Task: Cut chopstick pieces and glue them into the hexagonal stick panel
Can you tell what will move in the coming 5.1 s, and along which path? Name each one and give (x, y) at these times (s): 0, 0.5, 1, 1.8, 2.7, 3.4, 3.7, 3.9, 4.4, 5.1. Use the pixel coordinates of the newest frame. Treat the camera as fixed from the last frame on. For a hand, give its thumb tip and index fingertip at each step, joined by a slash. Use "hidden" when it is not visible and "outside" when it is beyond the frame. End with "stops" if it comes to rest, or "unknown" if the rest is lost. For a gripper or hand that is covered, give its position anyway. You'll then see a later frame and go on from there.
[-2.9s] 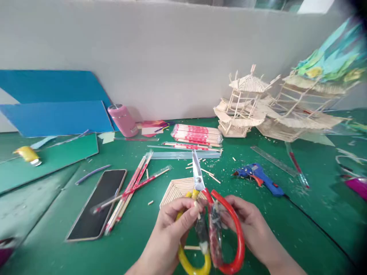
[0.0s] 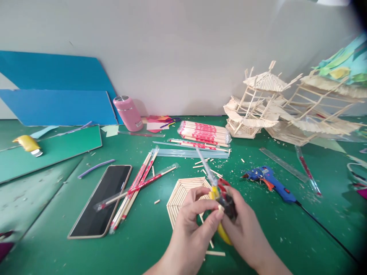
scissors with red and yellow handles: (220, 196) (237, 228) (236, 233) (233, 241) (234, 242) (234, 247) (236, 239) (234, 242) (232, 243) (233, 249)
short chopstick piece: (220, 209) (196, 202) (195, 209) (195, 213) (194, 214) (197, 213) (198, 212) (196, 212) hidden hidden
left hand: (220, 210)/(223, 210) (199, 204)/(199, 206) (198, 211)/(199, 214) (200, 216)/(202, 222) (199, 216)/(203, 221) (198, 222)/(201, 235) (199, 217)/(200, 218) (197, 217)/(199, 216) (196, 218)/(201, 219) (195, 218)/(200, 225)
right hand: (219, 211)/(220, 188) (242, 246)/(237, 213) unknown

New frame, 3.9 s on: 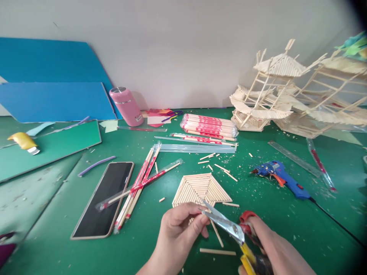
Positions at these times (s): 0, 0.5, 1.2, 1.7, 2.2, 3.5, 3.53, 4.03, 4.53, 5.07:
scissors with red and yellow handles: (244, 241) (243, 243) (244, 248) (245, 250) (243, 245) (244, 215) (245, 215) (246, 214) (245, 233) (246, 237)
short chopstick piece: (205, 213) hidden hidden hidden hidden (219, 222) (220, 222) (218, 208) (206, 209) (207, 213)
left hand: (206, 219)/(208, 217) (204, 219)/(211, 221) (204, 220)/(211, 228) (208, 222)/(214, 230) (205, 221)/(210, 226) (219, 217)/(217, 220) (221, 219)/(219, 222) (223, 213)/(224, 223) (209, 212)/(212, 213) (209, 217)/(214, 219)
right hand: (243, 266)/(240, 231) (244, 269)/(240, 229) (244, 268)/(242, 241) (246, 270)/(245, 250) (245, 268)/(243, 238) (220, 223)/(224, 217) (221, 222)/(225, 216) (230, 225)/(233, 214) (242, 249)/(245, 224) (247, 256)/(247, 231)

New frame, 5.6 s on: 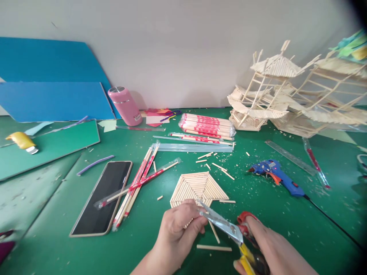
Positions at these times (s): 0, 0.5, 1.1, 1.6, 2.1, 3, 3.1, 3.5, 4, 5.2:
scissors with red and yellow handles: (243, 241) (243, 239) (238, 237) (239, 232) (240, 227) (239, 241) (239, 241) (241, 242) (241, 236) (269, 206)
short chopstick piece: (205, 212) (206, 214) hidden hidden (201, 206) hidden hidden hidden (202, 210) (196, 197)
left hand: (204, 217)/(208, 232) (205, 217)/(210, 228) (204, 215)/(212, 227) (202, 214)/(210, 223) (201, 211)/(208, 213) (200, 212)/(206, 229) (201, 213)/(206, 229) (203, 216)/(210, 232) (202, 211)/(207, 221) (195, 203)/(199, 201)
right hand: (241, 260)/(241, 232) (239, 258)/(242, 244) (240, 256)/(242, 235) (237, 249)/(242, 227) (237, 248)/(236, 226) (240, 259)/(242, 238) (239, 260)/(242, 239) (241, 264)/(239, 239) (236, 255)/(239, 235) (267, 215)/(275, 202)

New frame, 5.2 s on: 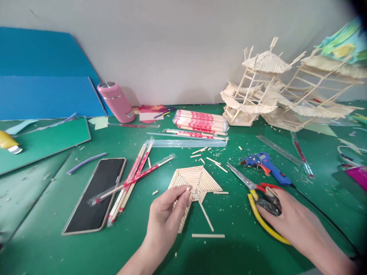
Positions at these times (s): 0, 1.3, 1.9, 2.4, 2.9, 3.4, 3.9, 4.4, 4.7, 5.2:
short chopstick piece: (189, 189) (197, 208) (193, 203) (192, 204) (197, 201) stops
left hand: (188, 195)/(193, 193) (189, 206)/(192, 209) (186, 204)/(190, 207) (188, 205)/(192, 206) (191, 204)/(194, 212) (190, 202)/(195, 210) (190, 207)/(193, 212) (190, 205)/(194, 210) stops
right hand: (257, 204)/(264, 192) (206, 209)/(201, 210) (200, 204)/(196, 208) (200, 205)/(196, 206) (200, 204)/(202, 202) (202, 203)/(202, 201) (203, 203)/(202, 201) stops

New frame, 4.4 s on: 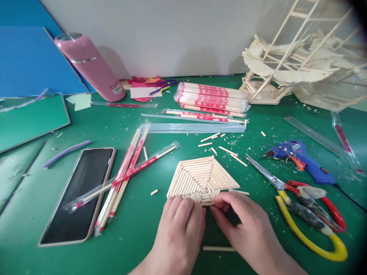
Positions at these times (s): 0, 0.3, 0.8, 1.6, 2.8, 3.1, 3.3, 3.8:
left hand: (199, 212)/(205, 216) (201, 208)/(206, 213) (201, 211)/(206, 214) (197, 209)/(203, 204) (199, 210)/(204, 217) (200, 210)/(205, 218) (201, 208)/(206, 213) (206, 207)/(207, 211)
right hand: (219, 206)/(215, 205) (217, 205)/(215, 205) (218, 205)/(214, 202) (214, 206)/(208, 209) (217, 203)/(212, 201) (218, 202)/(212, 204) (217, 202)/(212, 202) (225, 202)/(218, 204)

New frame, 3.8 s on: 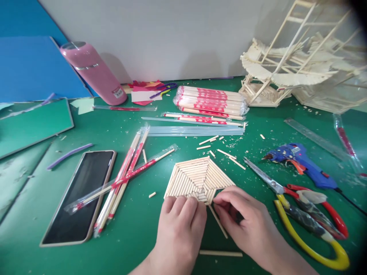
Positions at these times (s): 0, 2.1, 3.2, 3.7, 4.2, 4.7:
scissors with red and yellow handles: (292, 202) (292, 202) (259, 206) (205, 216) (203, 225) (203, 220)
short chopstick piece: (206, 204) (257, 258) (229, 229) (194, 205) (194, 200) (199, 204)
hexagonal stick panel: (197, 183) (195, 196) stops
left hand: (203, 211)/(205, 215) (259, 272)/outside (231, 235)/(237, 238) (200, 211)/(205, 205) (201, 208)/(203, 199) (204, 213)/(207, 205)
right hand: (222, 206)/(215, 207) outside (265, 226)/(275, 202) (254, 226)/(260, 201) (232, 250)/(211, 211) (242, 223)/(238, 199)

